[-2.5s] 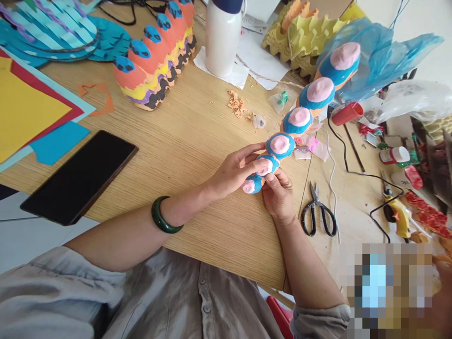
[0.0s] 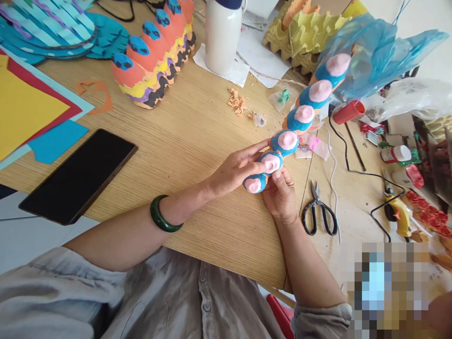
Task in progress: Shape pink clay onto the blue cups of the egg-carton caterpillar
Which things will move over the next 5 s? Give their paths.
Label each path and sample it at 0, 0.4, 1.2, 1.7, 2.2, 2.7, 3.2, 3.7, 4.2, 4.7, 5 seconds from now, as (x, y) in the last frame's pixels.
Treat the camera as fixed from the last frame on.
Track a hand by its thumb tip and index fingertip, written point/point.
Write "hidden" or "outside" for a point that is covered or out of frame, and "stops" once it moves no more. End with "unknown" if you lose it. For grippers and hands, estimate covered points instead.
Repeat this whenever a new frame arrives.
blue and pink egg-carton caterpillar: (294, 131) (293, 132) (295, 132) (295, 132) (294, 132) (290, 133) (286, 135) (285, 135) (295, 133) stops
left hand: (274, 166)/(282, 142) (278, 165)/(281, 144) (278, 171)/(279, 140) (274, 165)/(280, 141) (276, 171)/(279, 140) (269, 155)/(269, 139) (271, 160)/(270, 159) (264, 149)/(263, 154) (270, 175)/(284, 170) (270, 186)/(289, 182) (270, 184)/(289, 181)
right hand: (274, 170)/(269, 170) (273, 171)/(269, 172) (271, 172)/(269, 169) (270, 172)/(267, 172) (270, 173)/(267, 169) (268, 171)/(267, 171) (272, 168)/(269, 172) (275, 167)/(271, 170) (294, 161)/(284, 164) (294, 164)/(284, 166) (296, 161)/(286, 157)

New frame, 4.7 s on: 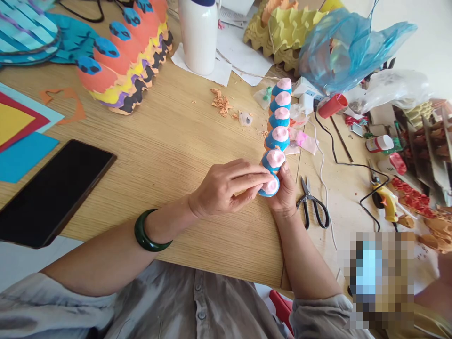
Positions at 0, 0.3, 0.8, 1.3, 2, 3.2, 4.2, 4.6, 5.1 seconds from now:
blue and pink egg-carton caterpillar: (279, 129) (283, 129) (291, 127) (285, 114) (299, 132) (295, 135) (290, 137) (293, 135) (287, 135)
left hand: (258, 186)/(276, 181) (258, 184)/(277, 179) (263, 158)/(261, 179) (270, 185)/(252, 180) (273, 186)/(258, 187) (271, 190)/(260, 184) (271, 186)/(273, 184) (269, 187)/(266, 187) (266, 189)/(259, 191)
right hand: (281, 161)/(272, 164) (283, 158)/(274, 154) (287, 160)/(279, 160) (283, 158)/(267, 166) (273, 171)/(271, 173) (273, 169)/(270, 171) (280, 168)/(272, 168) (278, 171)/(271, 171) (267, 173)/(266, 176)

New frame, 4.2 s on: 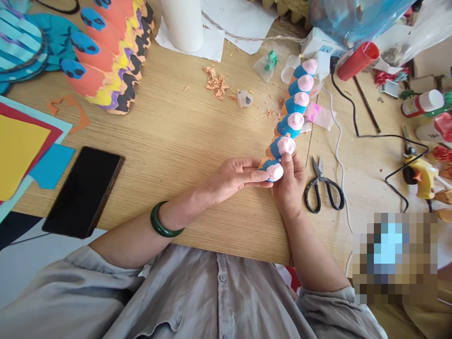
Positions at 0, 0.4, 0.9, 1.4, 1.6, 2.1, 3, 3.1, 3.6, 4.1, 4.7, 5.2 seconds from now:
blue and pink egg-carton caterpillar: (293, 116) (297, 113) (290, 113) (291, 113) (288, 114) (291, 114) (290, 114) (288, 114) (289, 117) (290, 119) (297, 116) (304, 115)
left hand: (272, 175)/(276, 172) (271, 175)/(270, 174) (268, 177)/(262, 179) (270, 172)/(264, 177) (269, 170)/(261, 177) (270, 166)/(264, 175) (273, 167)/(259, 176) (272, 166)/(258, 176) (272, 172)/(261, 175) (272, 174)/(269, 172) (275, 174)/(261, 174) (276, 179)/(261, 174)
right hand: (284, 152)/(276, 152) (281, 156)/(275, 156) (268, 160)/(270, 162) (277, 158)/(273, 155) (273, 158)/(271, 157) (273, 157)/(273, 156) (266, 160)/(270, 162) (266, 159)/(269, 162) (272, 155)/(272, 160) (277, 152)/(273, 153) (273, 156)/(274, 160) (273, 159)/(276, 163)

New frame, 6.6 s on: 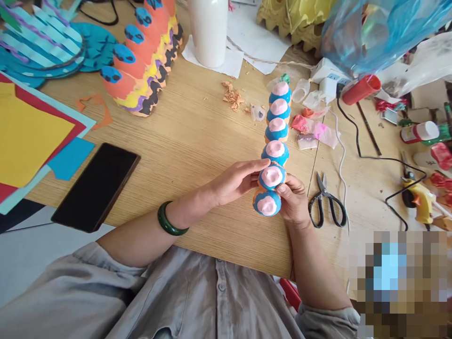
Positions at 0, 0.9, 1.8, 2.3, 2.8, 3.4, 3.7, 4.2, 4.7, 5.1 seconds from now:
blue and pink egg-carton caterpillar: (276, 142) (272, 141) (274, 141) (275, 139) (275, 140) (260, 159) (261, 161) (256, 165) stops
left hand: (275, 159)/(267, 175) (275, 170)/(271, 172) (276, 171)/(273, 170) (271, 166)/(270, 168) (266, 161)/(270, 163) (283, 193)/(289, 160) (277, 200)/(285, 171) (278, 200)/(281, 185) (279, 201)/(281, 186) (282, 202)/(278, 187)
right hand: (276, 185)/(273, 188) (273, 183)/(271, 185) (271, 181)/(269, 180) (272, 180)/(269, 180) (273, 180)/(271, 182) (288, 191)/(283, 192) (286, 195)/(281, 195) (283, 195)/(275, 195) stops

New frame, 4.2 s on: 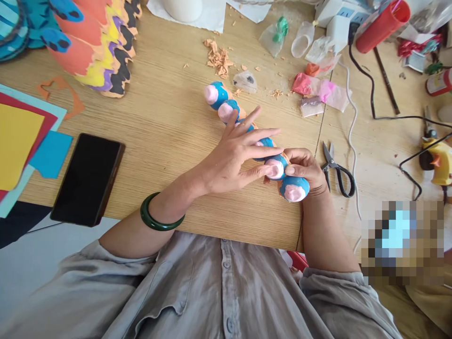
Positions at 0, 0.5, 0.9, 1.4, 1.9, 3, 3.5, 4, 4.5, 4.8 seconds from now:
blue and pink egg-carton caterpillar: (253, 139) (253, 140) (253, 140) (254, 139) (252, 138) (250, 137) (254, 132) (287, 103) (299, 98) (294, 98)
left hand: (281, 175)/(284, 159) (281, 176)/(283, 160) (285, 177)/(280, 161) (284, 180)/(280, 161) (276, 171)/(281, 154) (281, 175)/(281, 154) (285, 179)/(288, 140) (293, 158)/(290, 128) (282, 159)/(273, 118) (284, 142)/(285, 129)
right hand: (285, 169)/(278, 170) (285, 168)/(279, 170) (285, 167)/(278, 170) (285, 168)/(276, 168) (284, 168)/(276, 168) (280, 166)/(274, 166) (286, 165)/(280, 166) (279, 156)/(277, 156) (288, 141)/(278, 148) (289, 144)/(276, 152)

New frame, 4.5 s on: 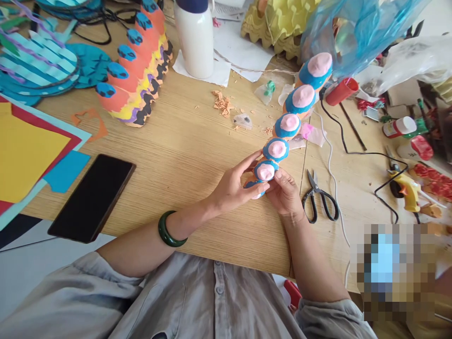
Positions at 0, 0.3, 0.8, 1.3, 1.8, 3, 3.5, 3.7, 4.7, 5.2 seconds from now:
blue and pink egg-carton caterpillar: (282, 138) (279, 139) (273, 140) (273, 140) (272, 139) (287, 151) (284, 147) (276, 150) (264, 162) (268, 160)
left hand: (272, 183)/(264, 150) (272, 171)/(274, 159) (272, 171)/(270, 170) unknown

